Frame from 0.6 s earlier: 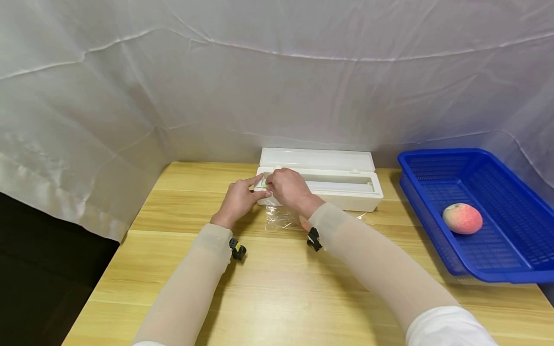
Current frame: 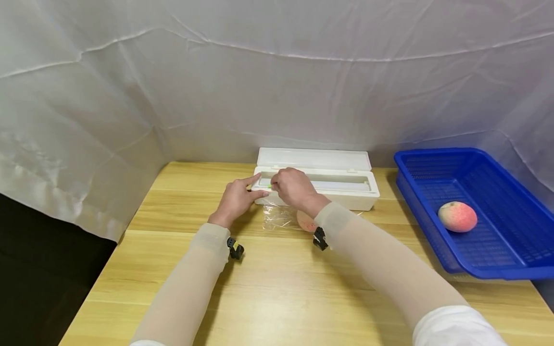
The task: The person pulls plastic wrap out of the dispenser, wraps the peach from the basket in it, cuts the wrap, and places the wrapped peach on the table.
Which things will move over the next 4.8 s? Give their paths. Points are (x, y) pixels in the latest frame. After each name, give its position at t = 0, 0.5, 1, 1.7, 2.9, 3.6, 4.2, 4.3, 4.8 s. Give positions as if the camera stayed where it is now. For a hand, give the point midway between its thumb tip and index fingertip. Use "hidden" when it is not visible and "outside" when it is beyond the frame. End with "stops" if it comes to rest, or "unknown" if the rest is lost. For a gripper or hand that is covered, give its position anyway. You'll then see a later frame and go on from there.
small green slide cutter: (272, 185) (277, 187) (284, 187) (291, 187) (305, 188) (310, 188) (320, 188) (323, 188) (336, 189)
right hand: (274, 187) (281, 187) (286, 188) (294, 188) (308, 188) (313, 188) (324, 189) (326, 189) (340, 190)

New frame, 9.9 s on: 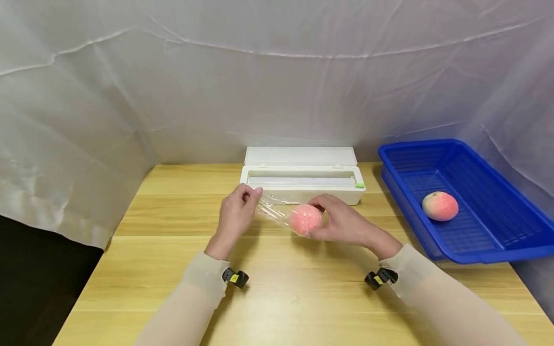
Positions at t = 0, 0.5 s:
clear plastic wrap sheet: (287, 213) (288, 225)

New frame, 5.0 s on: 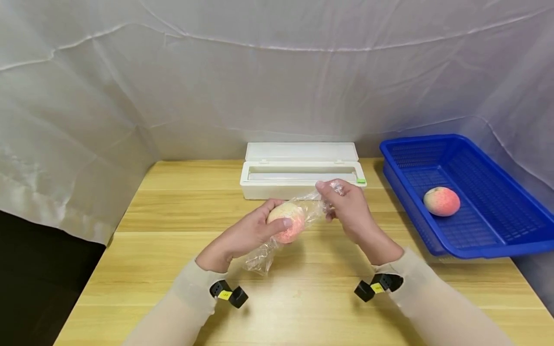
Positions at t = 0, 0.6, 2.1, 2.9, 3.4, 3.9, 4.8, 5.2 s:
pink and yellow peach: (287, 221) (292, 220) (303, 230) (307, 242) (306, 221) (302, 222) (303, 218) (299, 220)
clear plastic wrap sheet: (304, 211) (312, 207) (318, 219) (311, 236) (313, 210) (303, 206) (302, 212) (299, 213)
left hand: (294, 217) (298, 222) (305, 230) (303, 233) (308, 223) (312, 222) (302, 208) (302, 207)
right hand: (323, 184) (332, 179) (324, 198) (305, 218) (314, 206) (301, 209) (312, 199) (303, 204)

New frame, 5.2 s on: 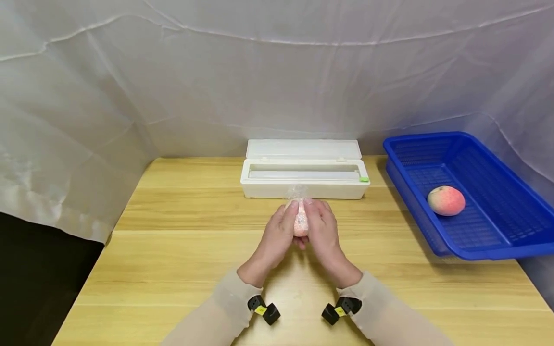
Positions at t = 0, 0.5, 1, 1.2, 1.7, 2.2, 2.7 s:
pink and yellow peach: (300, 219) (300, 221) (299, 220) (300, 216) (300, 201) (285, 197) (279, 195)
clear plastic wrap sheet: (300, 212) (299, 209) (299, 212) (298, 207) (308, 195) stops
left hand: (304, 206) (304, 209) (299, 208) (300, 202) (291, 192) (286, 195) (279, 194)
right hand: (305, 203) (304, 204) (305, 206) (310, 199) (314, 196) (332, 185) (338, 183)

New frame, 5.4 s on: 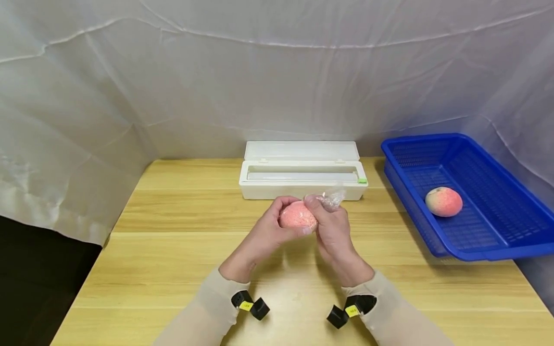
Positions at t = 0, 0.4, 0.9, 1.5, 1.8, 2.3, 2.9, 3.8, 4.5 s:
clear plastic wrap sheet: (317, 206) (313, 214) (315, 210) (315, 216) (307, 222) (308, 217) (310, 211) (303, 228) (300, 226)
left hand: (306, 215) (309, 216) (302, 214) (307, 223) (305, 222) (294, 218) (296, 208) (308, 210) (300, 207)
right hand: (309, 195) (318, 195) (332, 192) (329, 193) (315, 199) (313, 197) (311, 195) (310, 204) (301, 201)

